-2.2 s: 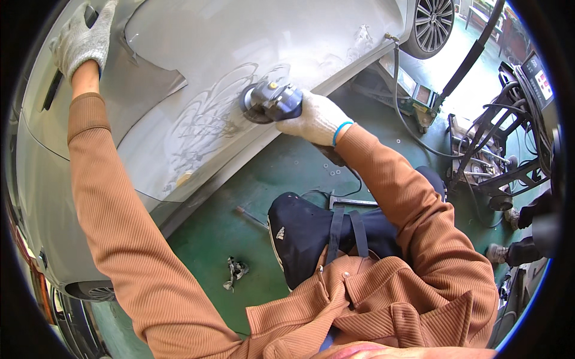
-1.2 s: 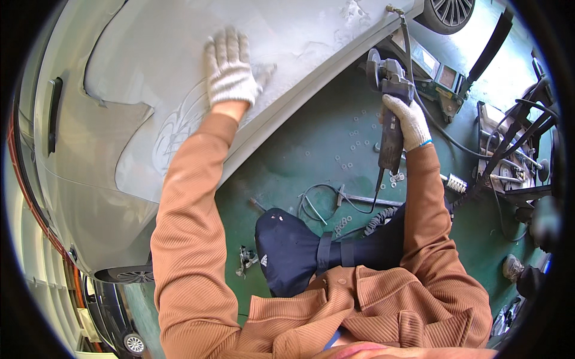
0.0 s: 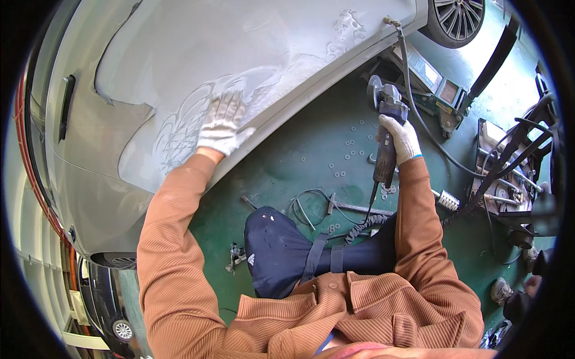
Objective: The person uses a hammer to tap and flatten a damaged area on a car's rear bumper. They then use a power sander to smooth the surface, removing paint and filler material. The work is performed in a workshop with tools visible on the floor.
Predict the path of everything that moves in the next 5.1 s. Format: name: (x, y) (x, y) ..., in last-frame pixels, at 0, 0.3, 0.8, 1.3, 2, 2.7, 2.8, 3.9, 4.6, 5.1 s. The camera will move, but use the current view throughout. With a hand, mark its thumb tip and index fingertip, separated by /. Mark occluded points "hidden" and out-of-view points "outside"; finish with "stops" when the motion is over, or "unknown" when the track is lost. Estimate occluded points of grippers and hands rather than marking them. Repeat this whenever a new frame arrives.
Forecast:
dark blue angle grinder: (392, 112) (371, 117) (285, 115) (290, 104) (275, 107) (246, 116) (241, 117) (267, 97) (406, 113) (420, 120)
left hand: (251, 130)/(242, 100) (289, 136)/(282, 103) (153, 99)/(131, 86) (152, 100)/(131, 87) (152, 100)/(132, 87) (151, 100)/(131, 87) (151, 101)/(131, 88) (151, 120)/(120, 113) (168, 131)/(140, 154) (140, 158)/(128, 180)
right hand: (382, 118)/(383, 122) (360, 129)/(364, 127) (280, 137)/(303, 115) (282, 129)/(310, 105) (268, 134)/(293, 107) (244, 143)/(263, 113) (238, 143)/(256, 113) (262, 120)/(269, 91) (400, 121)/(402, 123) (414, 126)/(415, 126)

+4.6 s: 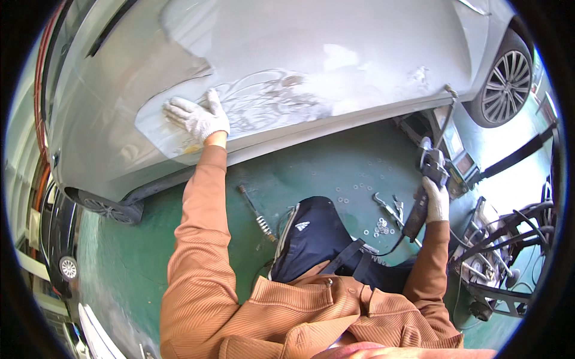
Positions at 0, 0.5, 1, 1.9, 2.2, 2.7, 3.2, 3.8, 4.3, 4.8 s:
dark blue angle grinder: (433, 174) (440, 184) (419, 176) (207, 157) (197, 165) (197, 159) (206, 131) (236, 114) (435, 166) (443, 173)
left hand: (213, 90)/(171, 99) (168, 103)/(143, 119) (216, 129)/(179, 139) unknown
right hand: (426, 179)/(425, 181) (434, 187)/(433, 187) (414, 185)/(412, 186) (203, 173)/(216, 156) (195, 180)/(207, 161) (192, 176)/(206, 156) (196, 159)/(218, 139) (226, 138)/(250, 117) (427, 167)/(420, 170) (445, 172)/(434, 175)

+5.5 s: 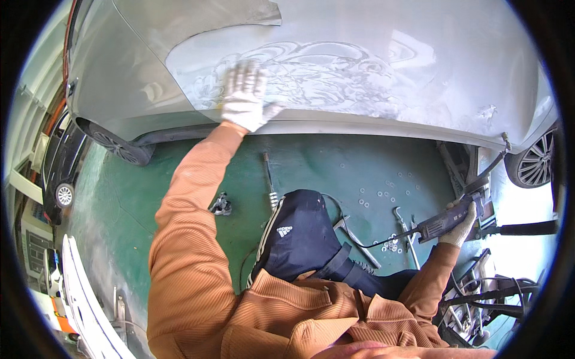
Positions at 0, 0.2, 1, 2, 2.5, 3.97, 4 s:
left hand: (280, 106)/(262, 66) (261, 99)/(226, 69) (351, 105)/(346, 62) (384, 117)/(370, 75) (392, 118)/(377, 75) (436, 109)/(441, 67) (430, 115)/(438, 75)

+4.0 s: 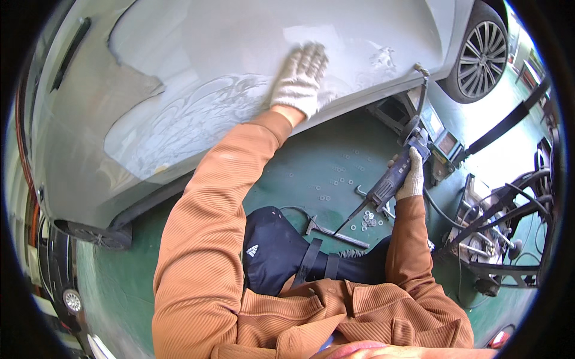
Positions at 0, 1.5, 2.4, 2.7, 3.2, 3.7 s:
dark blue angle grinder: (412, 153) (282, 121) (297, 123) (295, 127) (399, 142) (416, 145)
left hand: (331, 92)/(321, 54) (222, 137)/(206, 109) (221, 136)/(204, 110) (221, 127)/(203, 98) (328, 75)/(317, 34) (358, 104)/(362, 68)
right hand: (413, 148)/(403, 153) (280, 140)/(302, 115) (291, 144)/(314, 129) (289, 147)/(308, 131) (390, 150)/(390, 149) (408, 148)/(403, 151)

